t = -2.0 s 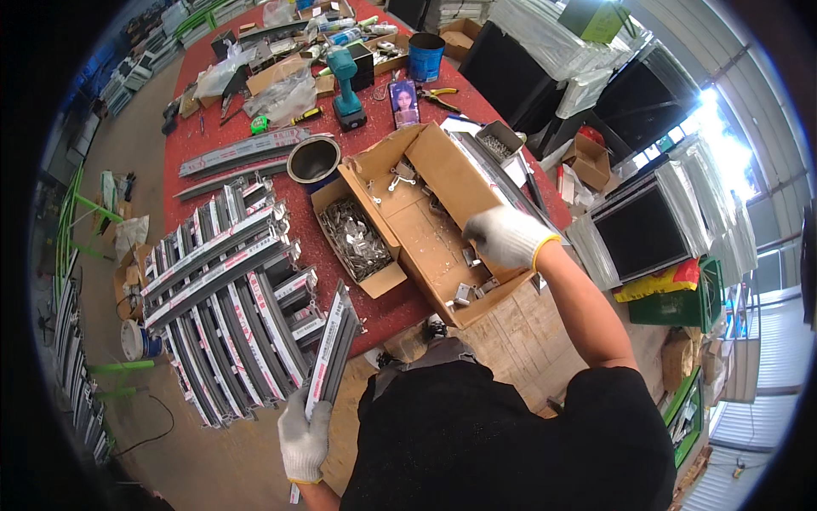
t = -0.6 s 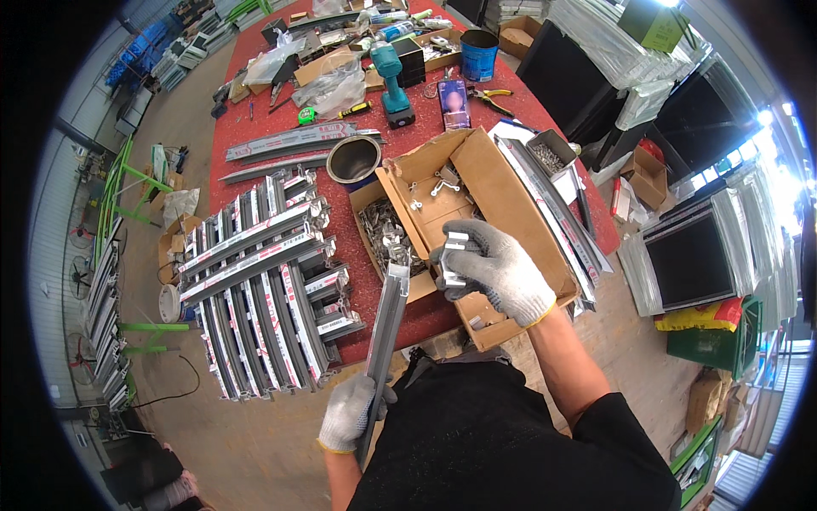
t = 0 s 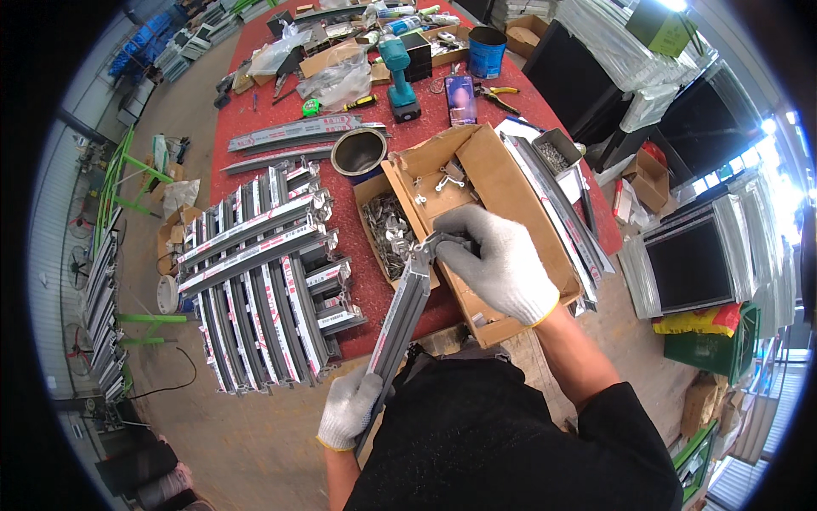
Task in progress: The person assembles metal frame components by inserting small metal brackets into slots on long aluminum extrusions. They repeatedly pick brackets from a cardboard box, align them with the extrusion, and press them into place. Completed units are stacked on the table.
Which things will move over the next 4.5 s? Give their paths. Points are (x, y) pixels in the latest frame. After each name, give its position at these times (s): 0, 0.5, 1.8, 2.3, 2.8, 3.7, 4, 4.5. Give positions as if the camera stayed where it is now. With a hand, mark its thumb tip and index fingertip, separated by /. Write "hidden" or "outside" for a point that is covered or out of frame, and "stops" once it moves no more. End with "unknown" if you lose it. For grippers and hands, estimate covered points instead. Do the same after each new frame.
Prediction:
long grey aluminum extrusion: (389, 347) (391, 351) (370, 325) (386, 341) (371, 334) (309, 363) (309, 357) (322, 353)
silver corner bracket: (438, 243) hidden (418, 240) (439, 276) (419, 273) (323, 290) (327, 294) (342, 281)
left hand: (374, 371)/(386, 382) (377, 374)/(381, 385) (360, 361)/(357, 351) (375, 375)/(366, 355) (355, 373)/(349, 353) (309, 382)/(310, 373) (308, 381)/(307, 370) (319, 373)/(319, 362)
right hand: (447, 249)/(443, 227) (447, 259)/(438, 247) (445, 219)/(427, 204) (443, 239)/(430, 242) (410, 256)/(400, 240) (410, 235)/(407, 227) (407, 227)/(411, 227) (396, 243)/(404, 239)

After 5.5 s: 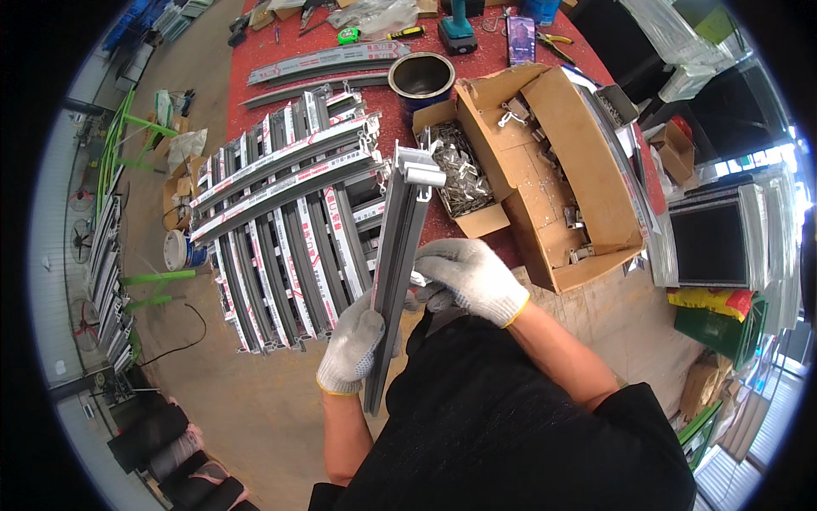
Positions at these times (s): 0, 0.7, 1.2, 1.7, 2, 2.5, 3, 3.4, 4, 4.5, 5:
long grey aluminum extrusion: (391, 281) (386, 292) (382, 305) (376, 306) (378, 305) (391, 310) (377, 306) (375, 297) (382, 294) (405, 293) (422, 288)
silver corner bracket: (419, 170) (395, 196) (401, 232) (387, 225) (392, 232) (407, 238) (366, 227) (356, 206) (395, 207) (442, 215) (473, 224)
small metal angle clip: (417, 278) (415, 301) (413, 308) (402, 303) (403, 307) hidden hidden hidden hidden (501, 233) (522, 197)
small metal angle clip: hidden hidden hidden (453, 226) (461, 238) (472, 255) stops
left hand: (379, 305)/(404, 301) (375, 334)/(410, 312) (371, 341)/(398, 308) (362, 328)/(396, 314) (363, 343)/(397, 314) (373, 338)/(411, 321) (356, 342)/(408, 326) (353, 323)/(409, 321) (375, 320)/(401, 315) (398, 319)/(408, 311) (407, 326)/(402, 303)
right hand: (423, 261)/(412, 265) (422, 285)/(412, 291) (422, 292)/(421, 301) (461, 216)/(458, 224) (468, 260)/(469, 267) (439, 299)/(427, 276) (420, 329)/(406, 314) (426, 313)/(419, 306) (487, 274)/(470, 269) (503, 247)/(497, 223) (536, 197)/(527, 189)

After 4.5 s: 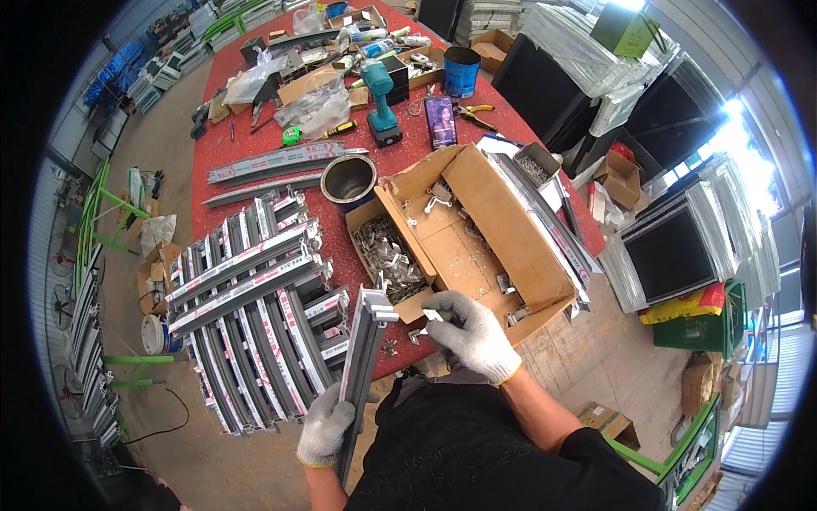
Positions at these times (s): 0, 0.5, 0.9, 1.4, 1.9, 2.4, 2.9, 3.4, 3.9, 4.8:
long grey aluminum extrusion: (356, 377) (371, 371) (377, 374) (380, 372) (378, 370) (346, 370) (333, 385) (329, 396) (343, 388) (385, 382)
silver corner bracket: (379, 305) (409, 308) (428, 317) (433, 319) (432, 315) (381, 300) (360, 319) (352, 330) (369, 320) (432, 322)
small metal angle clip: (431, 314) (440, 281) (420, 278) (419, 283) (410, 284) (361, 279) (342, 295) (332, 308) (351, 301) (407, 296)
left hand: (350, 399)/(363, 392) (362, 405)/(357, 385) (372, 409)/(358, 387) (371, 411)/(358, 389) (371, 411)/(355, 390) (348, 407)/(336, 389) (335, 421)/(325, 404) (329, 424)/(318, 408) (344, 419)/(332, 400) (386, 422)/(366, 395)
right hand: (434, 327)/(427, 305) (451, 280)/(445, 272) (433, 275)/(431, 266) (430, 282)/(429, 272) (426, 290)/(421, 282) (435, 339)/(429, 331) (399, 357)/(397, 352) (396, 355)/(396, 350) (402, 356)/(400, 350) (440, 283)/(432, 277)

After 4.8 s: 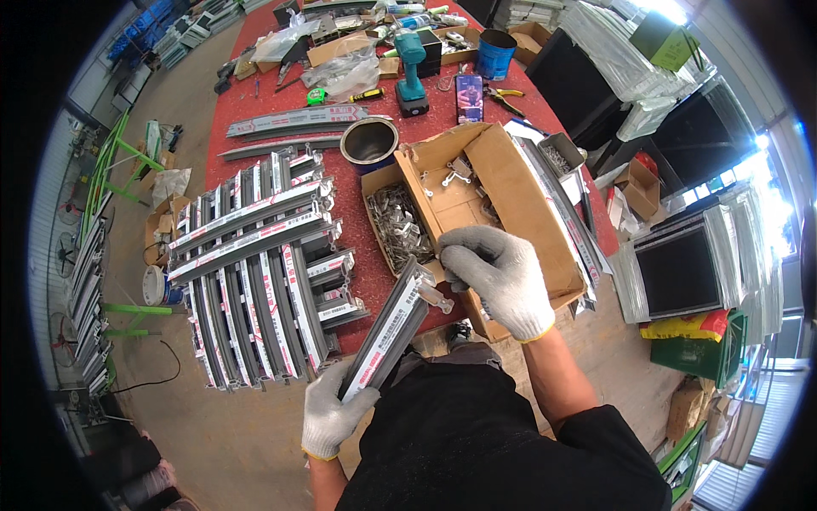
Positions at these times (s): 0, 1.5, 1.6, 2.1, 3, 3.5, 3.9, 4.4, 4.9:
long grey aluminum extrusion: (379, 351) (379, 331) (364, 324) (255, 290) (291, 355) (338, 382) (361, 383) (379, 377) (378, 358)
silver corner bracket: (435, 296) (437, 281) (429, 264) (201, 132) (162, 349) (216, 414) (249, 441) (294, 478) hidden
silver corner bracket: (514, 268) (514, 268) (514, 268) (514, 268) (514, 268) (514, 268) (514, 268) (494, 277) (476, 286)
left hand: (374, 393)/(358, 362) (365, 377)/(352, 355) (356, 365)/(341, 345) (230, 253)/(252, 268) (235, 364)/(263, 354) (311, 370)/(306, 351) (373, 393)/(358, 385) (372, 396)/(366, 398) (377, 380)/(372, 379)
right hand: (450, 253)/(443, 246) (450, 228)/(428, 225) (448, 231)/(426, 229) (381, 313)/(375, 291) (369, 363)/(351, 338) (380, 379)/(370, 365) (384, 387)/(379, 376) (486, 285)/(478, 266) (480, 281)/(482, 276)

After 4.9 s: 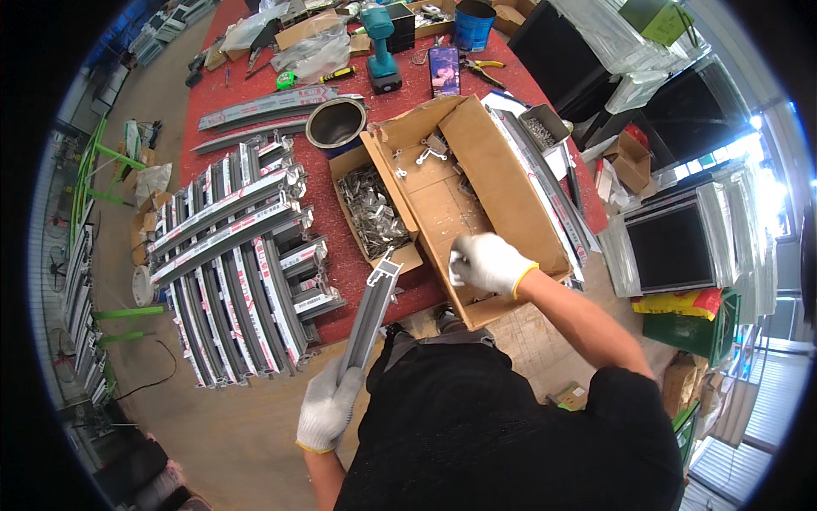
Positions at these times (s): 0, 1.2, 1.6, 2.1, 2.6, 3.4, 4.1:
silver corner bracket: (457, 267) (447, 211) (426, 235) hidden hidden (415, 242) (399, 238)
left hand: (357, 371)/(354, 368) (363, 361)/(353, 351) (369, 361)/(355, 346) (372, 363)/(357, 349) (368, 362)/(355, 352) (365, 362)/(354, 349) (359, 357)/(346, 350)
right hand: (460, 263)/(462, 256) (455, 214)/(460, 191) (429, 237)/(431, 224) (419, 251)/(417, 238) (410, 250)/(410, 234) (411, 244)/(410, 231) (400, 236)/(403, 224)

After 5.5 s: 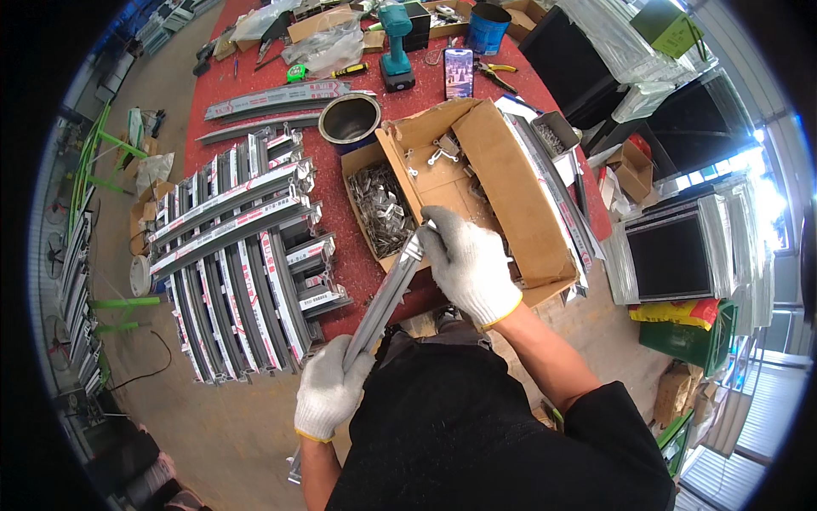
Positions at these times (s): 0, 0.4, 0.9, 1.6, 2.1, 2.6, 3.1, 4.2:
long grey aluminum extrusion: (364, 332) (365, 340) (366, 337) (364, 342) (355, 348) (356, 334) (344, 335) (348, 338)
silver corner bracket: (428, 229) (420, 238) (426, 231) (421, 231) (392, 220) (403, 221) hidden hidden
silver corner bracket: (443, 152) (443, 152) (443, 152) (443, 152) (443, 152) (443, 152) (443, 152) (439, 174)
left hand: (369, 356)/(356, 349) (367, 359)/(357, 346) (365, 360)/(354, 350) (370, 357)/(357, 349) (359, 365)/(349, 356) (356, 360)/(341, 350) (346, 356)/(335, 351) (354, 357)/(344, 351)
right hand: (423, 233)/(427, 214) (419, 243)/(419, 227) (423, 234)/(426, 222) (423, 235)/(419, 216) (407, 246)/(400, 224) (411, 224)/(409, 201) (468, 260)/(472, 262) (437, 171)/(439, 159)

